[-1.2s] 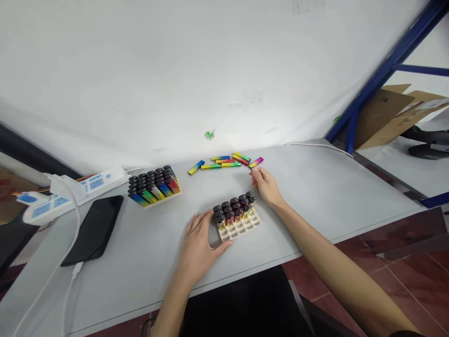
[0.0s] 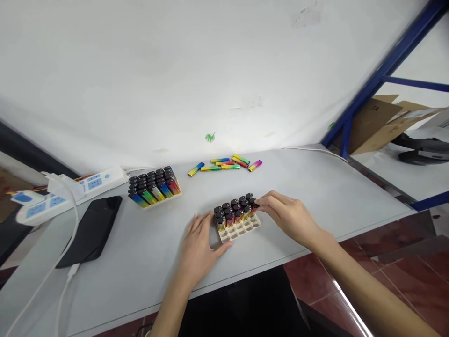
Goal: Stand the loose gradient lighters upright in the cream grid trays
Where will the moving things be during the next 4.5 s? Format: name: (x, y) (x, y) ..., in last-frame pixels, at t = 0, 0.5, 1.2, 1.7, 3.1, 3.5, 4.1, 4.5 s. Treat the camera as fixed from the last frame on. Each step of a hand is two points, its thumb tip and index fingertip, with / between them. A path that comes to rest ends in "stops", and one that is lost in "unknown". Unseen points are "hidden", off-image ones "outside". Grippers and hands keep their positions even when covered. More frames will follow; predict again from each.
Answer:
magenta-yellow gradient lighter: (255, 166) (255, 166) (261, 168) (265, 166) (266, 173) (272, 179) (227, 228) (223, 235)
right hand: (261, 207)/(257, 205) (264, 209)/(257, 206) (262, 171)/(263, 170) (264, 167)/(261, 166) (267, 163)/(264, 176) (268, 171)/(267, 176) (227, 235)/(223, 227) (225, 235)/(225, 236)

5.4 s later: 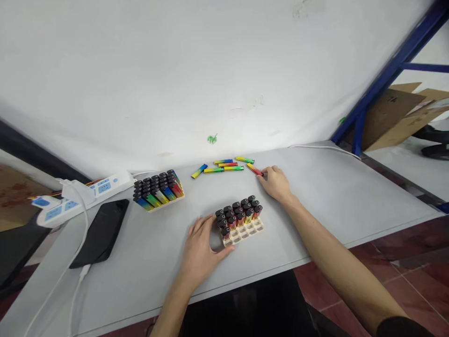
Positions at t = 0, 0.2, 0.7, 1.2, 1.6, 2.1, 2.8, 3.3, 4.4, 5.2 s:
red-yellow gradient lighter: (255, 170) (256, 169) (267, 174) (273, 173) (272, 174) (266, 175) (246, 229) (234, 231) stops
green-yellow gradient lighter: (245, 160) (245, 160) (245, 160) (245, 160) (245, 160) (245, 160) (245, 160) (245, 160) (253, 164) (260, 171)
right hand: (259, 176)/(262, 173) (261, 174)/(263, 171) (267, 162)/(262, 170) (272, 163)/(273, 177) (271, 162)/(271, 178) (268, 162)/(260, 177) (253, 235)/(245, 225) (235, 237)/(236, 236) (256, 168)/(257, 162) unknown

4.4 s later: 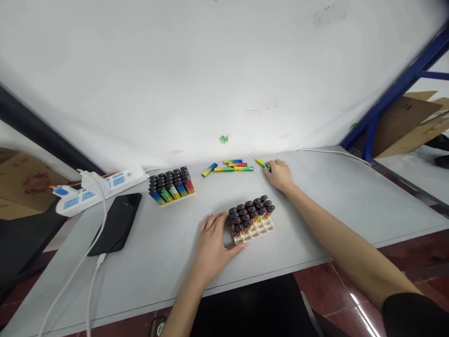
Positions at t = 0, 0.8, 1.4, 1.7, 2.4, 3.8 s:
green-yellow gradient lighter: (263, 165) (271, 172) (278, 178) (277, 179) (272, 182) (258, 221)

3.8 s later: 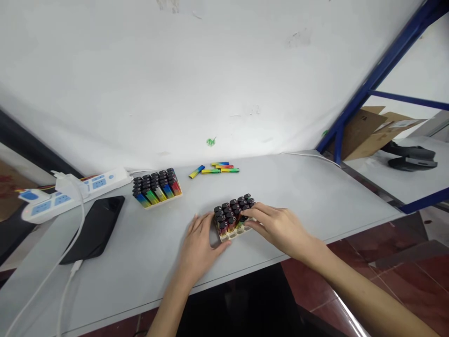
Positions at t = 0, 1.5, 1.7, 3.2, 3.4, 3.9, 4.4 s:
green-yellow gradient lighter: (230, 170) (262, 174) (257, 177) (256, 180) (255, 185) (265, 205) (248, 218)
right hand: (249, 220)/(244, 215) (260, 167)/(262, 170) (258, 168)/(252, 181) (258, 170)/(254, 187) (255, 175)/(249, 183) (263, 210)/(261, 203) (251, 222)/(246, 216)

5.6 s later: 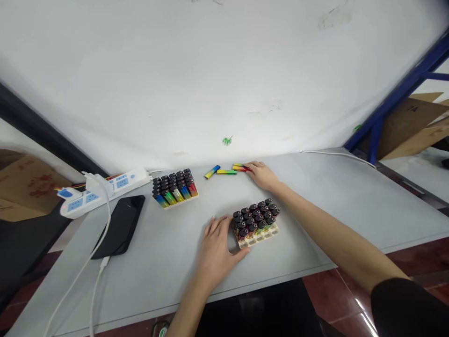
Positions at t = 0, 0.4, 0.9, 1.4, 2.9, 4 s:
red-yellow gradient lighter: (243, 168) (264, 182) (293, 181) (292, 183) (287, 184) (281, 218)
blue-yellow gradient lighter: (240, 166) (263, 178) (269, 181) stops
right hand: (248, 171)/(244, 165) (271, 186)/(268, 182) (289, 175)/(292, 177) (291, 171)/(288, 177) (288, 175)/(282, 184) (283, 219)/(278, 213)

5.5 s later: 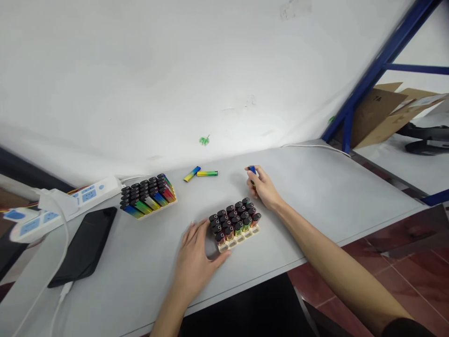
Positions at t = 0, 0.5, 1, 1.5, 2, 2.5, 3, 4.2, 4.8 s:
blue-yellow gradient lighter: (253, 172) (253, 173) (261, 178) (260, 178) (267, 183) (225, 239) (223, 245) stops
green-yellow gradient lighter: (208, 173) (208, 173) (208, 173) (208, 173) (208, 173) (208, 173) (208, 173) (235, 181) (250, 184)
blue-yellow gradient lighter: (192, 174) (192, 174) (192, 174) (192, 174) (192, 174) (192, 174) (192, 174) (236, 179) (245, 181)
right hand: (249, 169)/(246, 171) (251, 169)/(251, 176) (261, 169)/(261, 184) (261, 167)/(257, 184) (265, 179)/(265, 181) (229, 256)/(229, 250) (222, 251)/(225, 246) (241, 179)/(236, 175) (248, 184)/(248, 180)

